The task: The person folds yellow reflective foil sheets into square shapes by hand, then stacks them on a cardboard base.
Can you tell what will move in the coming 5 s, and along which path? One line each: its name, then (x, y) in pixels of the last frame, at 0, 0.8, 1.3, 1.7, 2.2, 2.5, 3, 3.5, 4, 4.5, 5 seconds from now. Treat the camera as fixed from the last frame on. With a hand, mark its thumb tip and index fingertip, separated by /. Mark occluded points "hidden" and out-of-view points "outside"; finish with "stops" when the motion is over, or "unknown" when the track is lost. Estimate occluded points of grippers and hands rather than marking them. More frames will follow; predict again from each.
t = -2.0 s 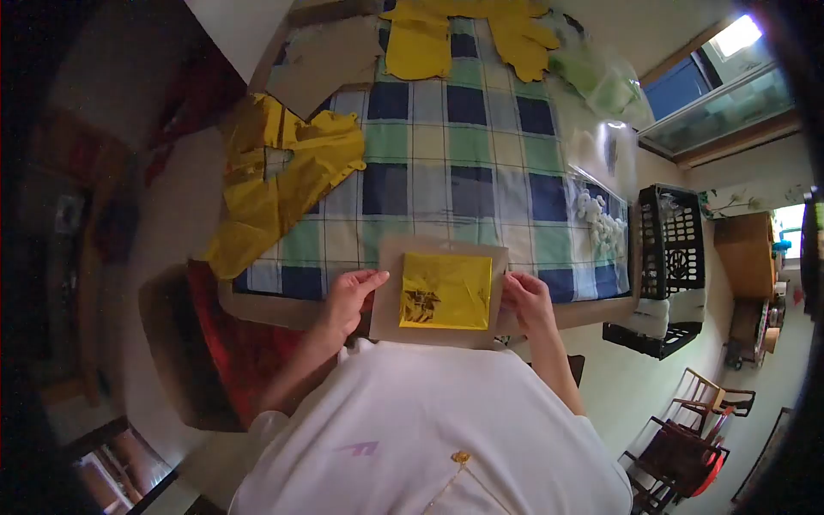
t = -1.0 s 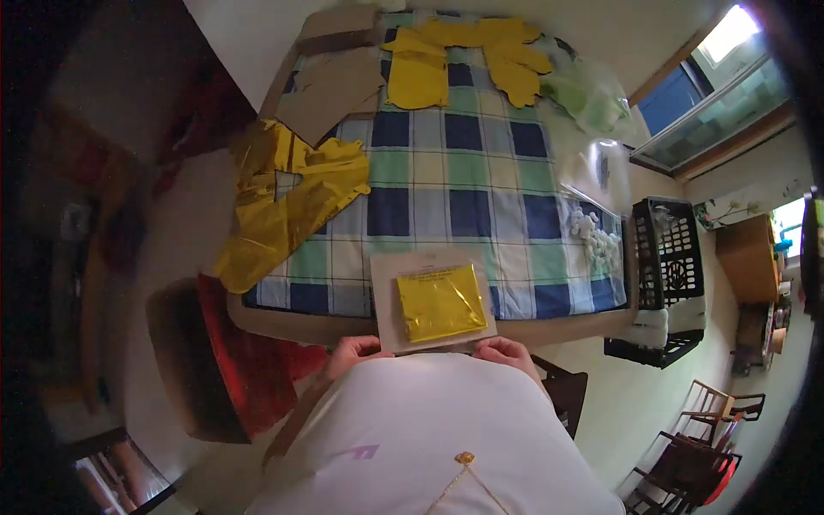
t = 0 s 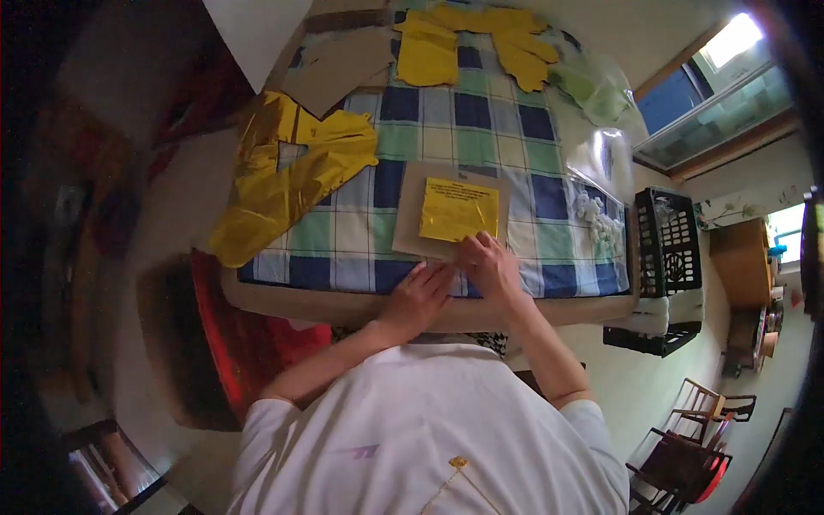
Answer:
cardboard with folded yellow foil in a clear sleeve: (453, 212) (452, 207) (451, 204) (452, 200) (458, 193) stops
left hand: (445, 300)/(452, 276) (448, 297)/(452, 275) (463, 294)/(469, 270) (464, 283)/(470, 262) (455, 240)/(462, 220) (438, 277)/(447, 266) (427, 275)/(435, 267) (426, 278)/(433, 270) (422, 289)/(430, 279) (428, 275)/(435, 268) (424, 277)/(431, 270)
right hand: (466, 257)/(468, 248) (450, 244)/(452, 239) (477, 247)/(480, 239) (485, 240)/(486, 233) (636, 261)/(637, 259) (642, 171)/(642, 167) (574, 97)/(587, 72) (576, 109)/(589, 93) (578, 109)/(591, 91) (596, 91)/(602, 84) (599, 98)/(601, 96)

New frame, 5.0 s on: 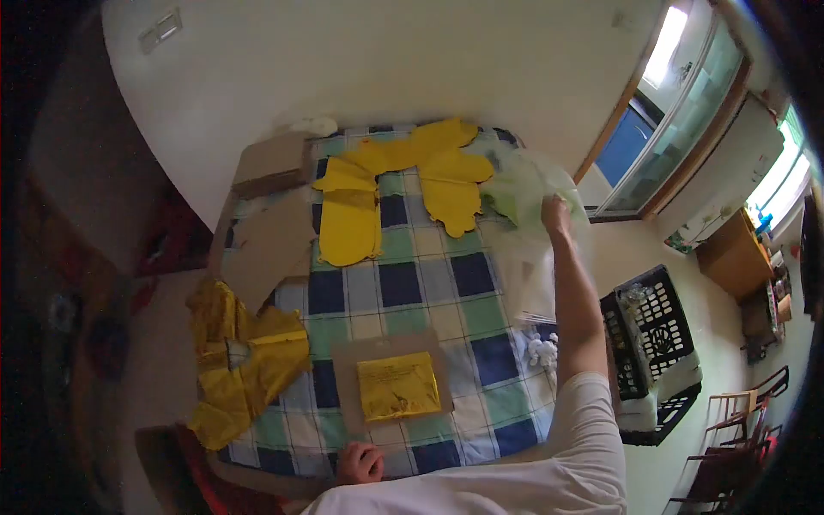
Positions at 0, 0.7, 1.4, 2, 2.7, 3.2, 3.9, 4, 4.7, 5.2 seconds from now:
thin white plastic straw: hidden (459, 406) hidden hidden hidden (454, 420) (445, 419) (442, 410) stops
small white ribbon roll: hidden hidden hidden hidden (594, 372) hidden hidden hidden (462, 419) (453, 423)
left hand: (377, 459)/(381, 454) (454, 396)/(449, 372) (467, 405)/(470, 401) unknown
right hand: (543, 206)/(546, 202) (457, 400)/(446, 388) (452, 418)/(459, 412) (563, 371)/(572, 362) (596, 367)/(599, 366) (489, 434)/(478, 426) (450, 435)/(452, 416) (448, 426)/(452, 409) (460, 422)/(460, 415) (460, 413)/(458, 419)

